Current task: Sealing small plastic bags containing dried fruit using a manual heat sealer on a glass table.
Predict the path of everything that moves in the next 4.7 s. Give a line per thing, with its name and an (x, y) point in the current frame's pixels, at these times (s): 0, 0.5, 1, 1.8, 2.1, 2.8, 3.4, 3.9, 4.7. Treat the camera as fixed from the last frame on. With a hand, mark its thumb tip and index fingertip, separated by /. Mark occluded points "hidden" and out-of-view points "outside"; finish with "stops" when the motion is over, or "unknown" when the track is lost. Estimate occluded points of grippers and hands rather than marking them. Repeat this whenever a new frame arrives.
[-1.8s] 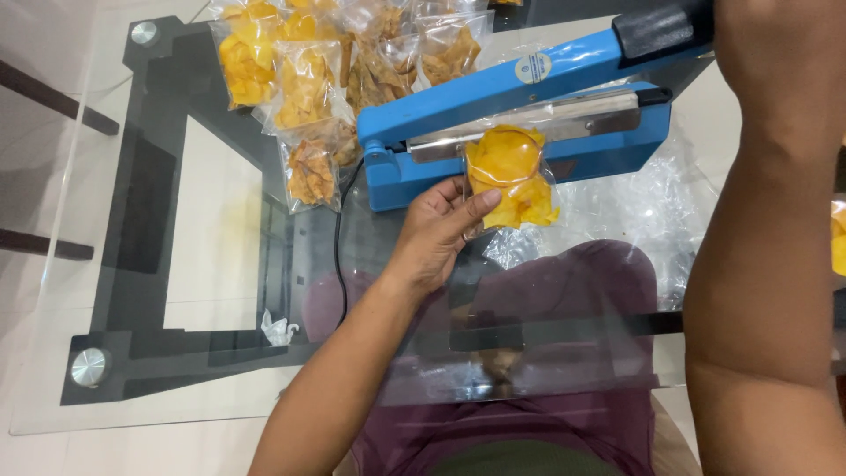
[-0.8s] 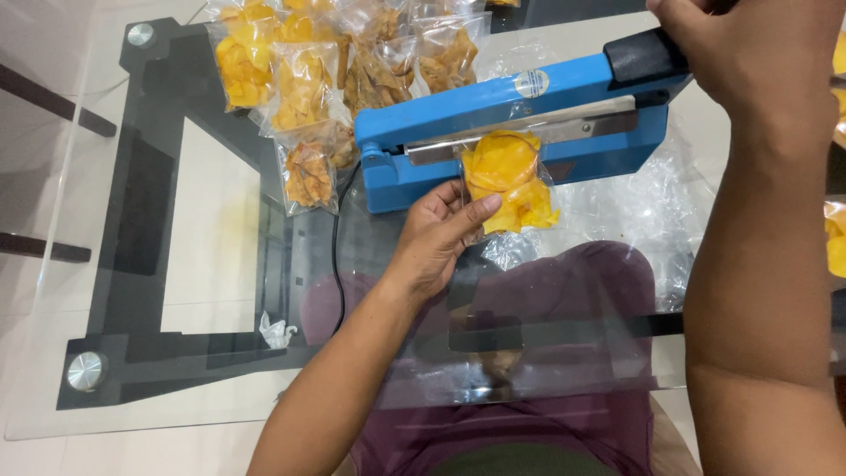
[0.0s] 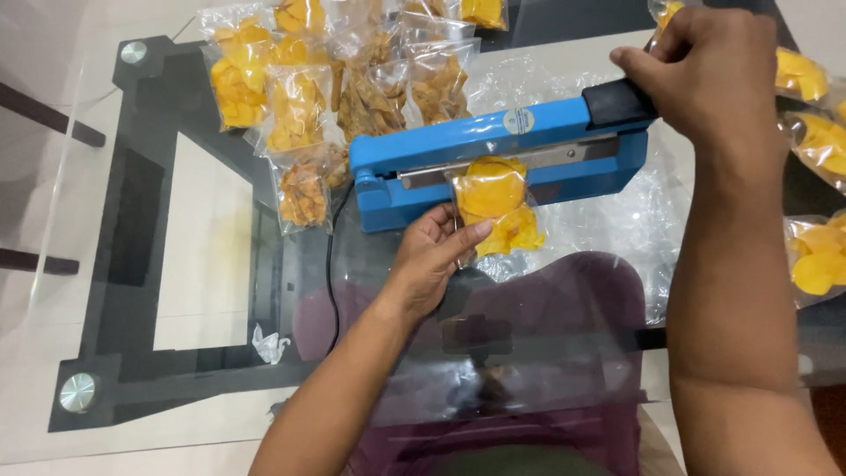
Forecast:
blue heat sealer with lever arm: (510, 131) (510, 135) (513, 132) (511, 131) (511, 130) (512, 130) (512, 130) (511, 130) (514, 105)
right hand: (617, 47)/(655, 76) (622, 54)/(654, 80) (620, 53)/(651, 77) (619, 50)/(648, 78) (618, 51)/(645, 77) (619, 50)/(647, 78) (618, 50)/(647, 77) (620, 51)/(649, 78) (522, 149)/(526, 121)

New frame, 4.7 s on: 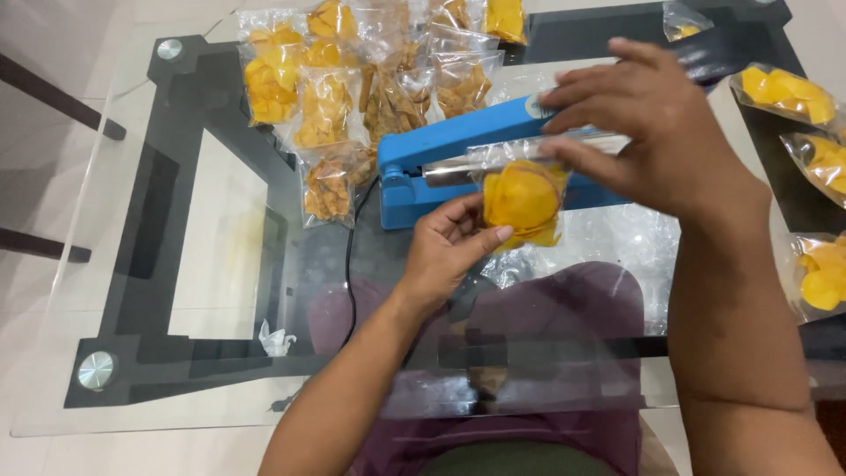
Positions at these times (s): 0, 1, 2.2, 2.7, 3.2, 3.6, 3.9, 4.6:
clear bag of yellow dried fruit: (522, 201) (315, 110) (263, 121) (259, 128) (263, 134) stops
clear bag of yellow dried fruit: (685, 24) (685, 24) (685, 24) (685, 24) (685, 24) (671, 31) (663, 35) (819, 112)
left hand: (508, 233)/(502, 194) (305, 155)/(280, 134) (236, 119)/(231, 110) (224, 125)/(211, 120) (406, 168)/(402, 158) (525, 232)/(527, 225) (519, 231)/(521, 224) (500, 213)/(510, 220)
right hand: (546, 153)/(552, 127) (601, 138)/(603, 96) (600, 134)/(605, 107) (643, 111)/(649, 75) (793, 49)/(807, 51) (680, 35)/(697, 21) (669, 40)/(692, 35) (774, 157)/(778, 176)

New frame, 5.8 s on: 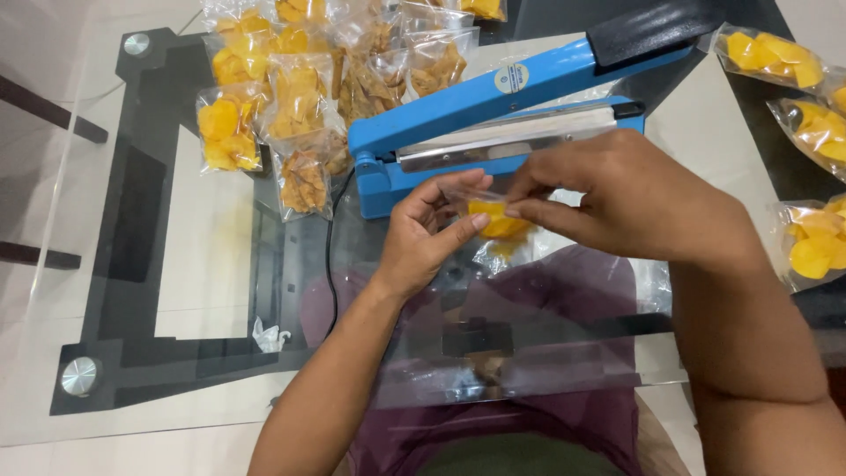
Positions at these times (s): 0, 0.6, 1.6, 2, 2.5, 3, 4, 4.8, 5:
clear bag of yellow dried fruit: (500, 222) (502, 223) (483, 232) (498, 156) (507, 179) (506, 142) (520, 174) (505, 135) (519, 140)
left hand: (485, 220)/(482, 177) (480, 212)/(485, 197) (475, 207)/(468, 204) (471, 211)/(458, 177) (436, 189)/(428, 196) (466, 206)/(448, 203) (440, 183)/(444, 185) (474, 203)/(477, 193) (479, 211)/(476, 213)
right hand: (521, 216)/(509, 202) (516, 202)/(508, 198) (503, 221)/(500, 205) (567, 123)/(580, 111) (581, 163)/(577, 155) (575, 111)/(574, 102) (572, 120)/(582, 101) (580, 91)/(594, 87) (586, 94)/(598, 82)

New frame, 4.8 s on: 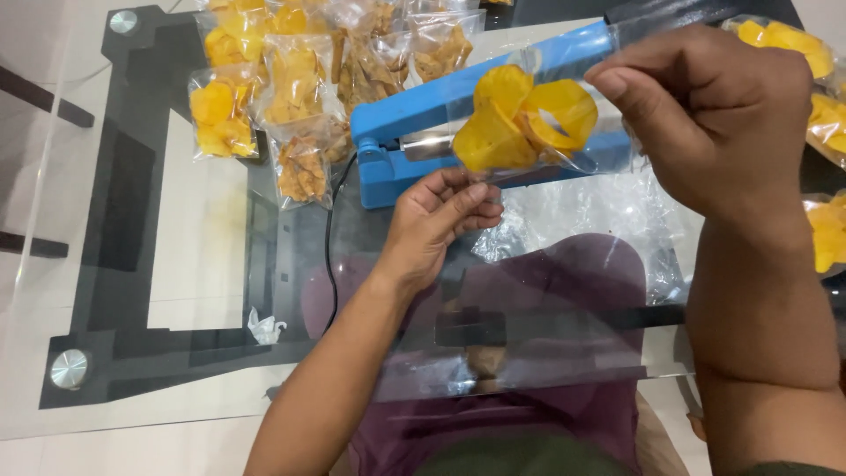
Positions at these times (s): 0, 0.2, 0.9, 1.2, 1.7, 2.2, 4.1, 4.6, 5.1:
clear bag of yellow dried fruit: (526, 119) (534, 127) (547, 189) (548, 186) (551, 225) (541, 228) (512, 180) stops
blue heat sealer with lever arm: (524, 63) (524, 63) (524, 63) (524, 63) (524, 63) (524, 63) hidden hidden (519, 95)
left hand: (480, 193)/(483, 182) (485, 201)/(483, 203) (475, 194)/(482, 175) (479, 194)/(483, 193) (523, 249)/(522, 204) (522, 245)/(517, 205) (503, 209)/(489, 191) (499, 201)/(487, 187) (494, 204)/(484, 184)
right hand: (597, 75)/(612, 72) (602, 79)/(615, 66) (603, 159)/(593, 135) (606, 140)/(605, 112) (588, 201)/(573, 184) (570, 187)/(580, 191) unknown

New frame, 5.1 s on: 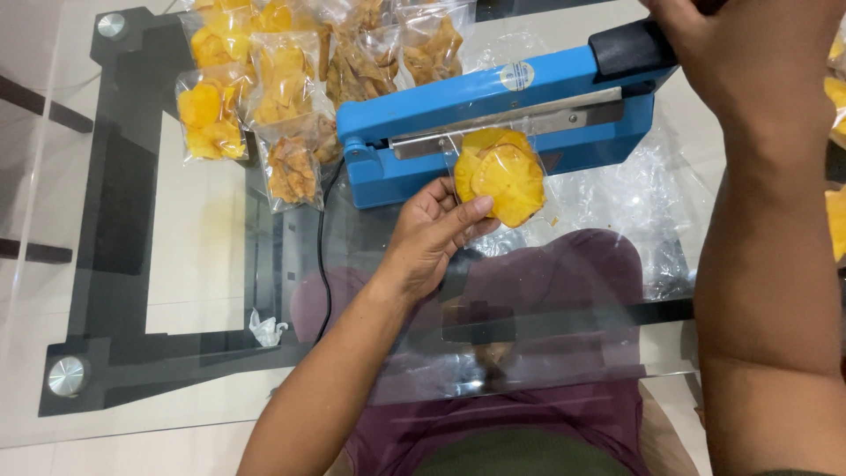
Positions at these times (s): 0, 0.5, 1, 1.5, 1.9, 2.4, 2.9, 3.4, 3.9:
left hand: (486, 201)/(477, 180) (485, 202)/(476, 180) (481, 198)/(479, 176) (479, 192)/(484, 172) (475, 188)/(483, 173) (474, 187)/(478, 170) (475, 190)/(472, 171) (480, 196)/(472, 171) (484, 199)/(472, 172)
right hand: outside (640, 6)/outside (635, 9)/(660, 7) (642, 7)/(627, 32) (642, 6)/(624, 33) (644, 6)/(627, 33) (645, 6)/(626, 35) stops

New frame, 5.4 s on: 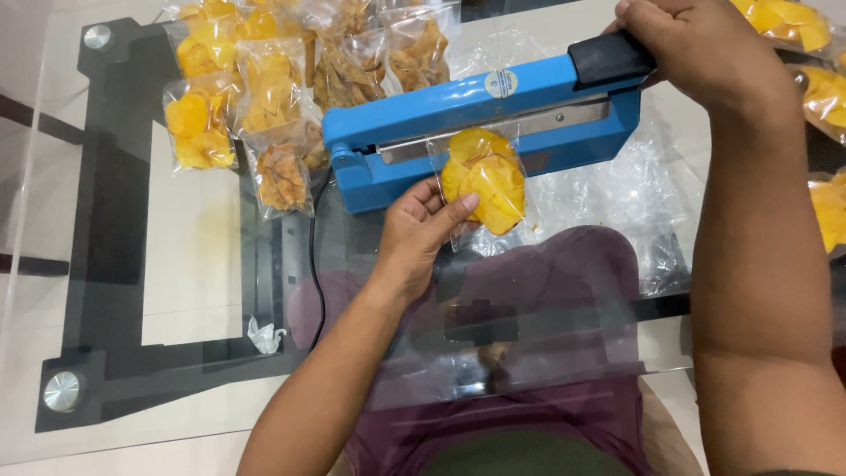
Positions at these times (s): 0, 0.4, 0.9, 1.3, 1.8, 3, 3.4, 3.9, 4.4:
clear bag of yellow dried fruit: (482, 178) (483, 178) (486, 178) (499, 190) (502, 200) (471, 224) (451, 204) (165, 135) (207, 170)
blue heat sealer with lever arm: (494, 93) (495, 93) (499, 80) (493, 69) stops
left hand: (472, 200)/(465, 175) (473, 200)/(465, 176) (477, 205)/(468, 177) (489, 223)/(478, 181) (493, 232)/(484, 183) (460, 219)/(463, 183) (422, 199)/(423, 169) (94, 145)/(111, 129) (158, 155)/(178, 181)
right hand: (624, 2)/(613, 35) (618, 4)/(614, 20) (575, 32)/(572, 18) (530, 156)/(511, 109) (532, 181)/(516, 133) (491, 205)/(479, 167) (485, 164)/(495, 131) (598, 38)/(617, 44) (615, 42)/(622, 41)

